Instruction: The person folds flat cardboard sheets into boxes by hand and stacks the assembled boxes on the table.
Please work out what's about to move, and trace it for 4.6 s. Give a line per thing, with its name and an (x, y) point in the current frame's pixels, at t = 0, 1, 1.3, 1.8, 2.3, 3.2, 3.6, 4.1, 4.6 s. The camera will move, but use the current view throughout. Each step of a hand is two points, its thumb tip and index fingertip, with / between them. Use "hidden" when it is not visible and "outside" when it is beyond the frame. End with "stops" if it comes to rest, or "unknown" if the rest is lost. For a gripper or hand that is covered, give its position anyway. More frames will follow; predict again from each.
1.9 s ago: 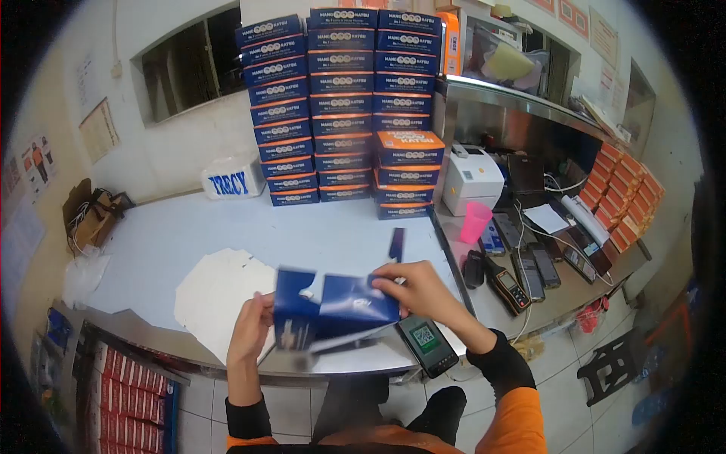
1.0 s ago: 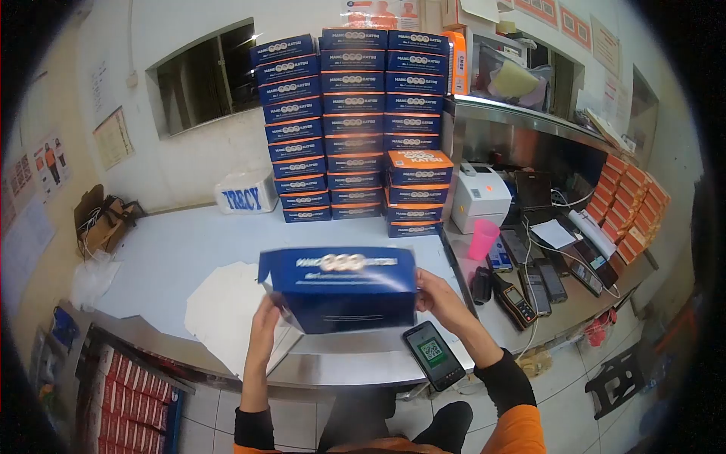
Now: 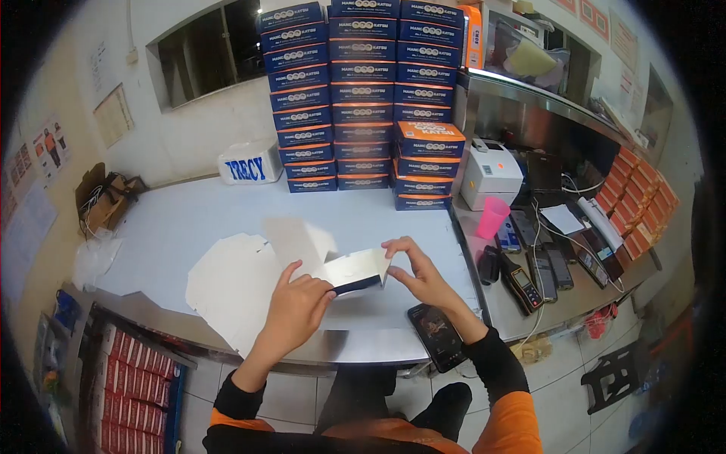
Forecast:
blue and orange Mang Katsu box: (338, 264) (349, 284) (358, 279) (360, 290) (364, 282) (367, 284) (365, 287) (375, 245) (423, 117)
left hand: (331, 292)/(329, 293) (323, 289)/(318, 274) (330, 290)/(330, 286) (302, 296)/(300, 289) (330, 295)/(320, 281) (339, 309)/(336, 285) (338, 298)/(329, 273) (339, 263)/(333, 259) (363, 245)/(346, 229)
right hand: (388, 274)/(387, 255) (378, 286)/(380, 288) (365, 295)/(370, 294) (397, 258)/(401, 237) (400, 274)/(395, 243) (400, 297)/(403, 276) (407, 301)/(406, 291) (405, 264)/(390, 246) (443, 139)/(439, 114)

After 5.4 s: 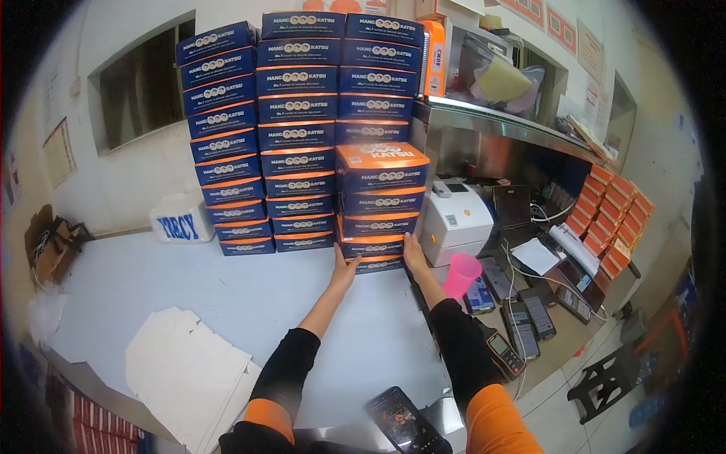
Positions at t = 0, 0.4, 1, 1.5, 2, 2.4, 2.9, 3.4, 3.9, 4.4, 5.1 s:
stack of flat cardboard box sheets: (187, 375) (187, 375) (195, 376) (198, 376) (223, 381) (236, 341) (246, 364) (273, 401) (263, 403) (262, 398) (256, 382)
left hand: (359, 253)/(338, 244) (365, 256)/(341, 242) (155, 395)/(139, 385) (166, 438)/(166, 428) (212, 438)/(221, 427) (134, 393)/(110, 376) (164, 393)/(146, 371) (230, 366)/(215, 341) outside outside/(251, 453) (256, 415)/(250, 389)
right hand: (407, 231)/(405, 232) (408, 231)/(409, 231) (326, 300)/(323, 290) (254, 374)/(254, 356) (260, 397)/(268, 390) (286, 389)/(283, 371) (307, 423)/(303, 405) outside outside outside/(283, 448) (266, 437)/(263, 415)

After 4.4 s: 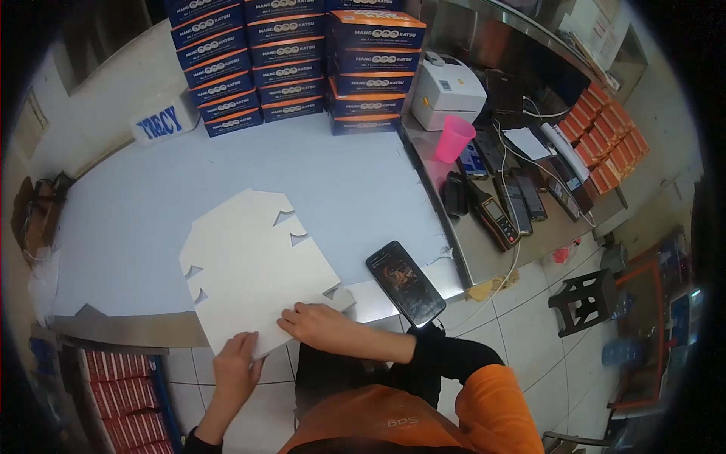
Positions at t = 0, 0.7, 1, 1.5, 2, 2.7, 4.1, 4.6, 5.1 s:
stack of flat cardboard box sheets: (259, 272) (253, 255) (254, 253) (263, 277) (264, 324) (241, 292) (283, 317) (179, 309) (210, 243)
left hand: (257, 357)/(253, 332) (254, 285)/(247, 256) (250, 283)/(243, 255) (249, 396)/(245, 350) (221, 378)/(223, 361) (199, 331)/(186, 317) (307, 400)/(298, 366) (123, 326)/(116, 315) (152, 304)/(145, 293)
right hand: (301, 332)/(285, 319) (267, 310)/(262, 285) (252, 276)/(249, 250) (302, 333)/(297, 332) (364, 382)/(325, 359) (277, 277)/(294, 249) (332, 340)/(335, 318) (311, 350)/(275, 319) (301, 284)/(298, 274)

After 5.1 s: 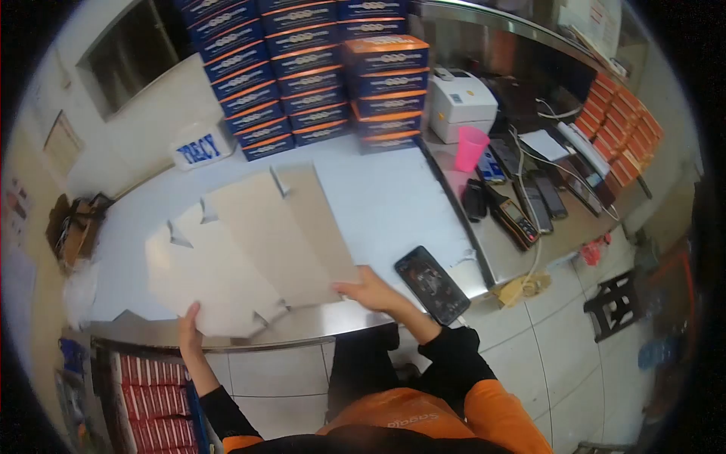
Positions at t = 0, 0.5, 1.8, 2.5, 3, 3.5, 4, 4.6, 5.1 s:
stack of flat cardboard box sheets: (252, 252) (276, 290) (289, 268) (296, 263) (301, 269) (279, 275) (251, 262) (289, 275) (295, 271)
left hand: (196, 303)/(189, 295) (252, 342)/(255, 335) (262, 307)/(257, 288) (286, 292)/(273, 262) (298, 335)/(285, 321) (204, 286)/(188, 272) (227, 301)/(220, 297) (249, 326)/(249, 322) (253, 336)/(235, 316)
right hand: (333, 283)/(332, 275) (324, 350)/(301, 310) (330, 291)/(321, 263) (277, 276)/(275, 260) (327, 348)/(323, 336) (348, 307)/(341, 303) (341, 288)/(338, 272) (310, 334)/(293, 297) (296, 332)/(297, 328)

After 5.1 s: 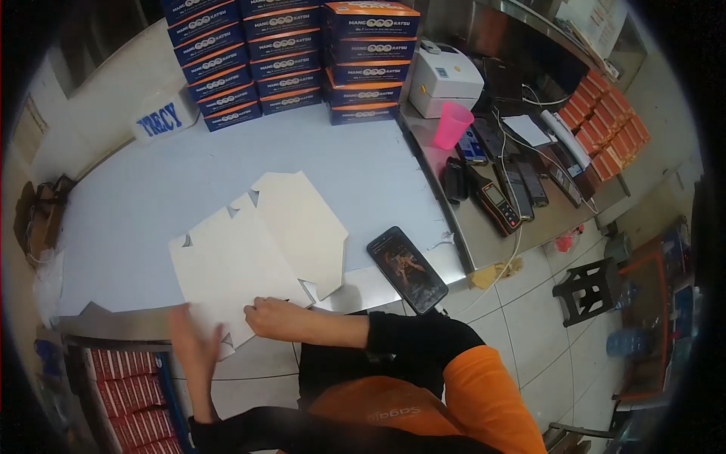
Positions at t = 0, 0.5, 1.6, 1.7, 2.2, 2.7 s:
stack of flat cardboard box sheets: (259, 255) (258, 242) (256, 248) (257, 247) (249, 242) (251, 247)
left hand: (217, 329)/(195, 309) (239, 301)/(231, 275) (228, 268)/(229, 292) (229, 270)/(230, 293) (235, 273)/(235, 294) (232, 263)/(225, 240)
right hand: (262, 323)/(263, 318) (251, 299)/(245, 292) (300, 313)/(279, 283) (299, 308)/(278, 283) (276, 280)/(272, 258) (276, 276)/(238, 230)

